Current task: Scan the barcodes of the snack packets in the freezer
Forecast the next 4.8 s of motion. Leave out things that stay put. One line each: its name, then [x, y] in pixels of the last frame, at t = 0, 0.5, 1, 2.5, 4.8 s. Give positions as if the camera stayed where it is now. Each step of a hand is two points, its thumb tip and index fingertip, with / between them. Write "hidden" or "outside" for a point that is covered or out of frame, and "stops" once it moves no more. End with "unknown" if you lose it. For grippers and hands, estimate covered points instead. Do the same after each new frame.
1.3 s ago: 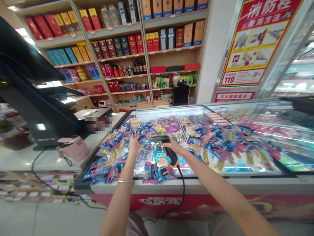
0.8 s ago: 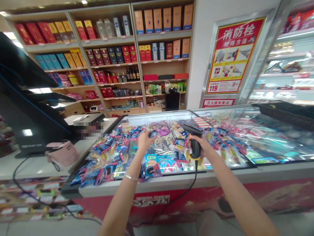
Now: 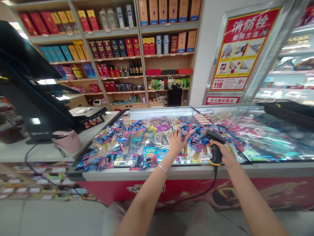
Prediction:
black barcode scanner: [216, 144] [185, 130] [154, 138] [158, 135] hidden
left hand: [187, 138]/[182, 129] [138, 124]/[138, 120] unknown
right hand: [209, 141]/[210, 144] [178, 130]/[180, 131] [149, 137]/[150, 139] [154, 135]/[154, 136] unknown

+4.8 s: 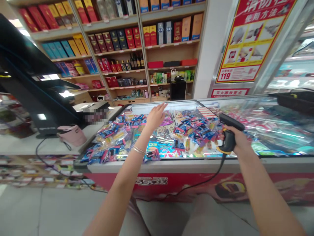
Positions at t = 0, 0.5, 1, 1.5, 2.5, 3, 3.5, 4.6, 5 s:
black barcode scanner: hidden [177, 125] [157, 133] [157, 133] [156, 132] [156, 132] [202, 123] [234, 136] [234, 136]
clear packet with yellow snack: hidden hidden [124, 134] [139, 125] [137, 124] [137, 123] [161, 113] [184, 118] [180, 118]
left hand: [165, 114]/[168, 104] [118, 126]/[121, 121] [123, 136]/[123, 135] [140, 120]/[140, 117] [136, 120]/[135, 116] [136, 119]/[136, 115] [161, 108]/[162, 103] [198, 130]/[196, 119] [195, 126]/[194, 116]

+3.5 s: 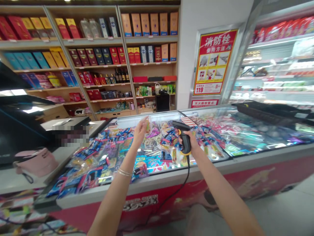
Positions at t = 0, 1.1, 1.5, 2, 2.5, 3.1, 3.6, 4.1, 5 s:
black barcode scanner: [184, 134] [212, 142] [211, 142] [179, 136] [140, 143] stops
clear packet with yellow snack: [147, 127] [169, 129] [166, 129] hidden hidden hidden hidden hidden hidden
clear packet with yellow snack: hidden hidden hidden hidden hidden [111, 143] [123, 140] [123, 144] [122, 143]
left hand: [147, 122]/[147, 117] [182, 139]/[180, 129] [179, 136]/[178, 127] [136, 133]/[135, 126] [97, 155]/[85, 155] [114, 147]/[109, 142] [125, 143]/[123, 140] [126, 142]/[126, 141] [125, 142]/[126, 141]
right hand: [184, 132]/[179, 134] [210, 140]/[206, 139] [209, 140]/[205, 140] [178, 133]/[175, 134] [138, 141]/[138, 144] [137, 144]/[136, 148] [140, 143]/[136, 146] stops

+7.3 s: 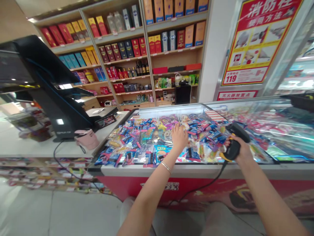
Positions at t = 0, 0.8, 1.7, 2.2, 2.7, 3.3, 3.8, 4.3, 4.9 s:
black barcode scanner: [235, 138] [168, 137] [167, 136] [166, 135] [164, 136] [167, 135] [167, 135] [218, 132] [225, 133]
clear packet with yellow snack: [184, 127] [177, 129] hidden hidden hidden hidden hidden hidden hidden
blue and pink snack packet: hidden [128, 136] [143, 128] [145, 127] [147, 129] [151, 128] [151, 128] [178, 137] hidden
left hand: [185, 130]/[185, 126] [134, 140]/[132, 136] [140, 123]/[146, 123] [148, 130]/[142, 123] [148, 132]/[145, 122] [149, 133]/[152, 122] [150, 132]/[151, 123] [180, 137]/[174, 132] [197, 133]/[192, 128]
right hand: [229, 137]/[230, 136] [164, 136]/[164, 137] [166, 135]/[164, 137] [165, 135]/[163, 136] [163, 136]/[163, 138] [163, 133]/[163, 136] [165, 133]/[163, 134] [218, 130]/[211, 132] unknown

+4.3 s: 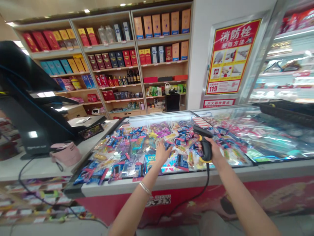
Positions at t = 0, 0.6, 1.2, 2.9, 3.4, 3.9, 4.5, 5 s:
black barcode scanner: [205, 140] [210, 140] [216, 140] [148, 147] [156, 141] [211, 141] [220, 148] [197, 139]
clear packet with yellow snack: hidden hidden hidden [128, 136] hidden hidden [171, 137] [169, 138]
left hand: [170, 146]/[164, 141] [187, 141]/[182, 136] [161, 135]/[160, 129] [132, 132]/[131, 130] unknown

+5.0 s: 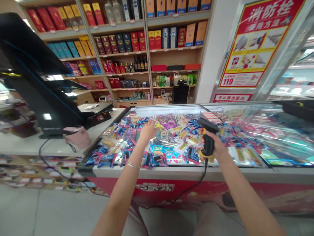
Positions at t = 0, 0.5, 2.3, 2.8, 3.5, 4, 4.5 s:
black barcode scanner: [209, 134] [162, 140] [166, 137] stops
blue and pink snack packet: hidden [129, 144] [147, 131] [145, 127] [146, 130] stops
left hand: [159, 129]/[158, 123] [133, 148]/[132, 141] [149, 127]/[147, 127] [150, 129]/[147, 125] [149, 126]/[150, 125] [152, 131]/[151, 127] [150, 131]/[149, 130]
right hand: [205, 133]/[203, 132] [160, 137]/[160, 142] [162, 136]/[163, 140] [162, 136]/[162, 140] [162, 136]/[161, 138] [162, 136]/[162, 138] [163, 135]/[164, 139]

